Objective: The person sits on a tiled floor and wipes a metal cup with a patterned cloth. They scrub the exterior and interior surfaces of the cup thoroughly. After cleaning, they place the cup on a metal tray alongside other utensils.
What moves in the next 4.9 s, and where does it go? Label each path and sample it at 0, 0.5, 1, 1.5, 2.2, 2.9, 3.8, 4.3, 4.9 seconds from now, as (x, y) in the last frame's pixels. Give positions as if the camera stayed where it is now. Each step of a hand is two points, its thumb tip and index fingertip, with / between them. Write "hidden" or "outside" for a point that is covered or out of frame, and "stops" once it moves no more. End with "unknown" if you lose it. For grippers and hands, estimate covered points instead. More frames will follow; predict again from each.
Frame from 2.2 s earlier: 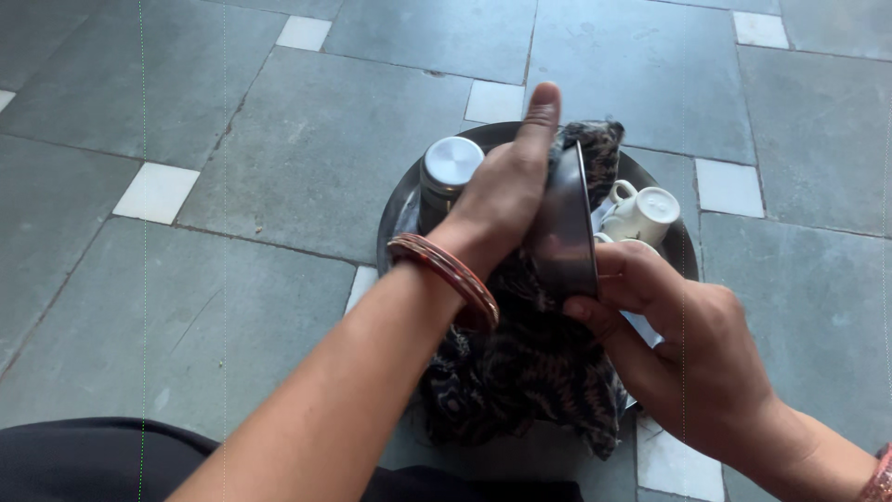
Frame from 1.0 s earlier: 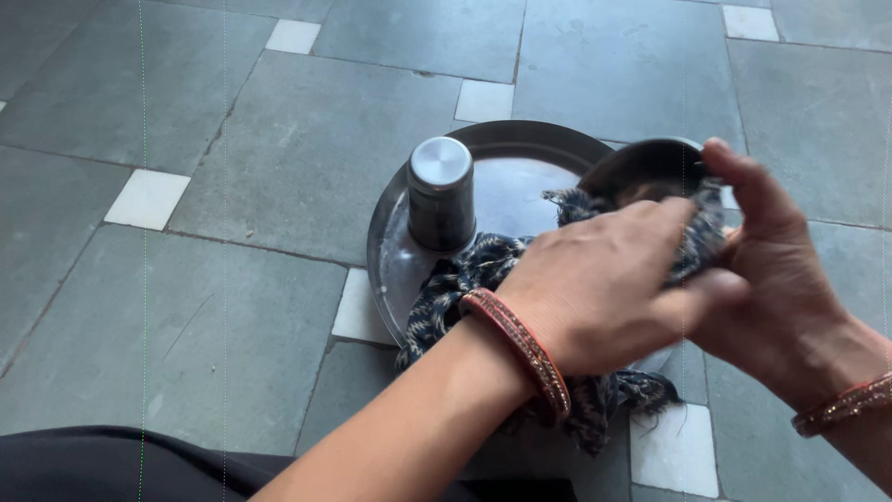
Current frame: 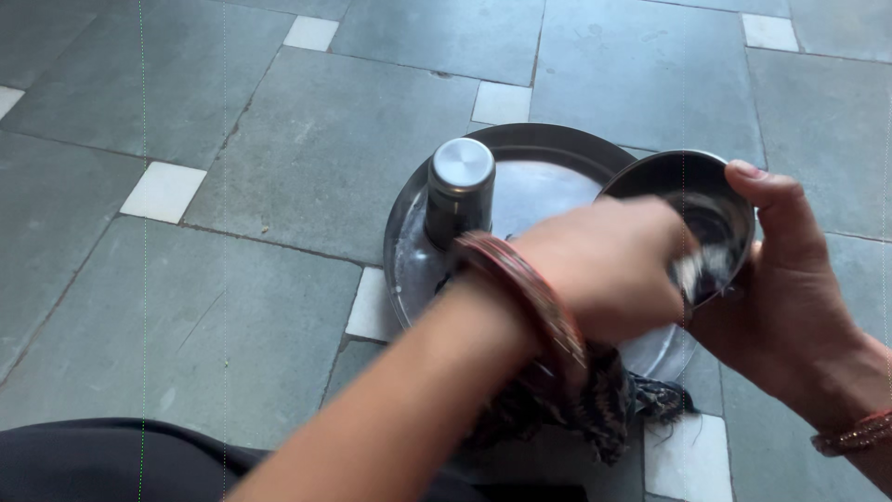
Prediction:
small steel bowl: (679, 220) (698, 216) (712, 216) (672, 211) (689, 200) (707, 216) (657, 157) (604, 207) (656, 168)
dark patterned cloth: (585, 383) (493, 300) (518, 265) (495, 288) (521, 251) (553, 350) (504, 267) (543, 351) (514, 265)
left hand: (656, 294)/(689, 276) (650, 214)/(654, 201) (784, 387)/(708, 191) (709, 332)/(690, 316) (671, 296)/(660, 254) (698, 204)/(655, 176) (733, 256)/(698, 151) (597, 96)/(545, 95) (777, 195)/(648, 119)
right hand: (739, 171)/(648, 211) (749, 158)/(652, 184) (788, 151)/(655, 167) (751, 170)/(653, 214) (770, 144)/(637, 181) (779, 131)/(709, 165) (727, 166)/(682, 159) (632, 201)/(587, 183) (712, 183)/(674, 158)

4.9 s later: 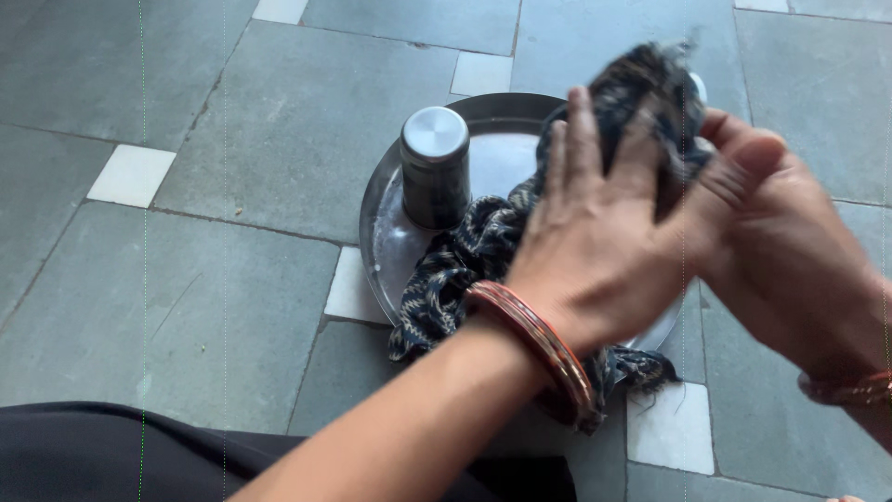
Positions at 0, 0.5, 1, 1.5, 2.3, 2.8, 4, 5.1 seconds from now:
small steel bowl: (641, 139) (599, 164) hidden hidden (568, 212) (664, 118) hidden (608, 187)
dark patterned cloth: (495, 244) (538, 330) (496, 244) (553, 329) (526, 337) (517, 251) (467, 261) (554, 332)
left hand: (760, 157)/(631, 87) (575, 44)/(591, 84) (763, 157)/(672, 68) (639, 95)/(586, 78) (579, 74)/(553, 84) (768, 187)/(689, 110) (633, 108)/(585, 68) (597, 84)/(574, 81)
right hand: (698, 152)/(659, 128) (606, 195)/(587, 165) (679, 163)/(653, 139) (615, 205)/(598, 156) (571, 256)/(556, 203) (684, 172)/(674, 151) (620, 202)/(609, 159) (592, 227)/(584, 180)

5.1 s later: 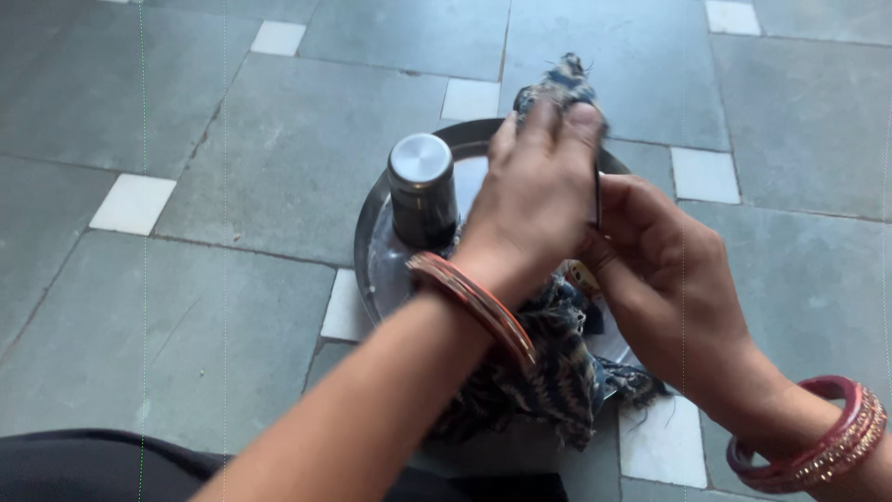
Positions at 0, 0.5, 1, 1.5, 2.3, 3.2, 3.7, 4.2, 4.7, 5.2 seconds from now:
small steel bowl: (591, 202) (621, 148) (651, 94) (574, 182) (531, 182) (662, 125) (658, 171) (642, 156) (628, 184) (643, 150)
dark patterned cloth: (544, 342) (555, 340) (502, 231) (523, 331) (503, 327) (484, 235) (474, 233) (473, 256) (464, 253) (472, 246)
left hand: (578, 104)/(558, 100) (637, 90)/(565, 87) (734, 127)/(607, 82) (587, 45)/(522, 71) (503, 30)/(524, 108) (701, 202)/(704, 163) (620, 230)/(624, 148) (742, 262)/(674, 264) (613, 269)/(593, 276) (739, 270)/(671, 143)
right hand: (576, 241)/(568, 196) (582, 199)/(577, 157) (642, 147)/(623, 136) (572, 205)/(557, 183) (570, 210)/(547, 189) (774, 63)/(633, 118) (747, 103)/(625, 123) (740, 100)/(641, 136) (711, 121)/(612, 159) (746, 103)/(635, 129)

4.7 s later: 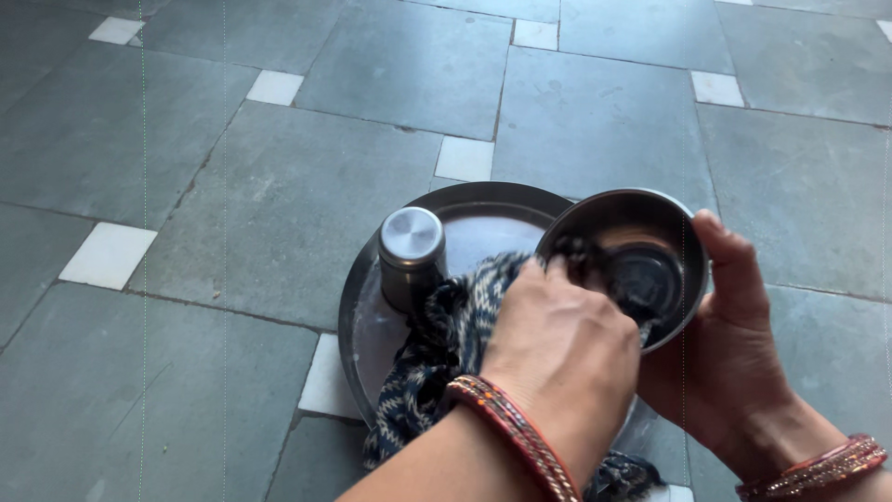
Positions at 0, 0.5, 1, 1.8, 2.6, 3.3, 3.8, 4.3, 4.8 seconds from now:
small steel bowl: (624, 268) (638, 234) (655, 229) (622, 195) (582, 211) (523, 278) (648, 180) outside hidden
dark patterned cloth: (453, 328) (463, 329) (505, 446) (514, 321) (514, 447) (491, 448) (460, 310) outside outside
left hand: (610, 355)/(588, 358) (748, 383)/(668, 234) (672, 286)/(633, 286) (803, 357)/(694, 224) (629, 183)/(528, 133) (528, 108)/(519, 177) (805, 213)/(597, 93) unknown
right hand: (708, 214)/(607, 240) (743, 200)/(629, 211) (706, 188)/(633, 225) (702, 217)/(665, 205) (623, 236)/(584, 210) (552, 273)/(519, 253) (659, 234)/(605, 182) (759, 159)/(695, 134) unknown

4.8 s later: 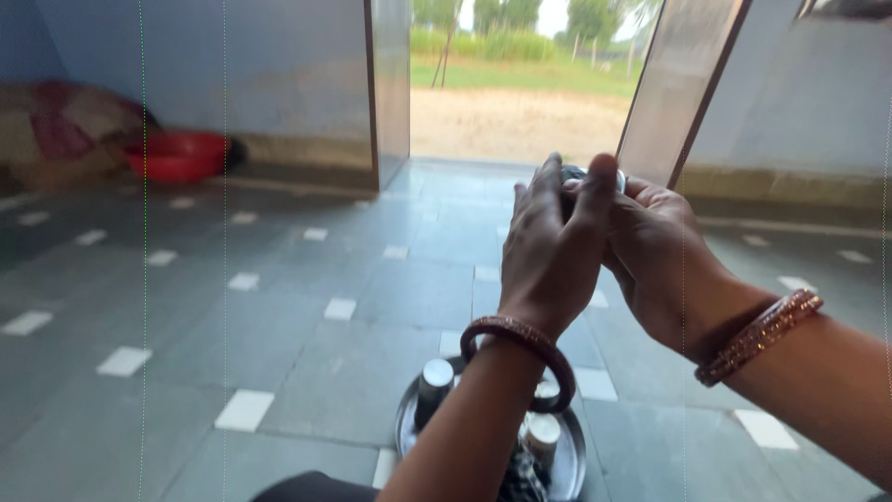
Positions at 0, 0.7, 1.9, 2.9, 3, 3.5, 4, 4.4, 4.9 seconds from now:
small steel bowl: (592, 187) (591, 202) (568, 351) (529, 368) (532, 369) (553, 374) (561, 358) (565, 365) (577, 380)
dark patterned cloth: (527, 467) outside (468, 416) (529, 487) (529, 485) (491, 474) (493, 435) (525, 501) (514, 494)
left hand: (608, 163)/(549, 158) (550, 201)/(543, 189) (598, 379)/(532, 329) (489, 389)/(486, 356) (498, 389)/(481, 361) (461, 351)/(457, 359) (665, 393)/(616, 413) (586, 464)/(578, 363) (567, 394)/(577, 372)
right hand: (587, 178)/(569, 188) (575, 210)/(559, 203) (572, 391)/(564, 363) (546, 441)/(540, 387) (543, 445)/(547, 386) (561, 433)/(584, 418) (607, 408)/(611, 368) (583, 430)/(597, 415) (598, 381)/(610, 339)

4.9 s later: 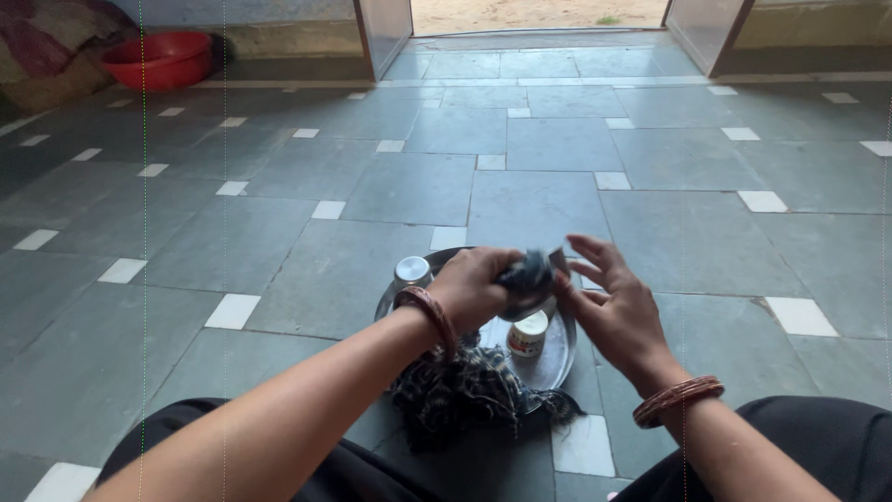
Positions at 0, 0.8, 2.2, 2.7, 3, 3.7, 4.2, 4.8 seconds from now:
small steel bowl: (537, 282) (587, 271) (497, 273) (465, 264) (462, 278) stops
dark patterned cloth: (467, 383) (467, 384) (438, 345) (448, 346) (443, 352) (446, 354) (446, 350) (440, 337)
small white mug with dark markings: hidden hidden hidden hidden (518, 284) (518, 284) (525, 294) (530, 265)
left hand: (523, 294)/(536, 274) (510, 312)/(508, 295) (402, 332)/(409, 340) (410, 342)/(415, 350) (407, 337)/(413, 348) (410, 340)/(417, 351) (412, 340)/(417, 349) (411, 329)/(424, 312)
right hand: (550, 281)/(572, 240) (603, 236)/(592, 255) (488, 301)/(517, 225) (456, 292)/(480, 218) (459, 312)/(476, 231) (519, 293)/(540, 273) (528, 316)/(544, 295) (550, 262)/(548, 272)

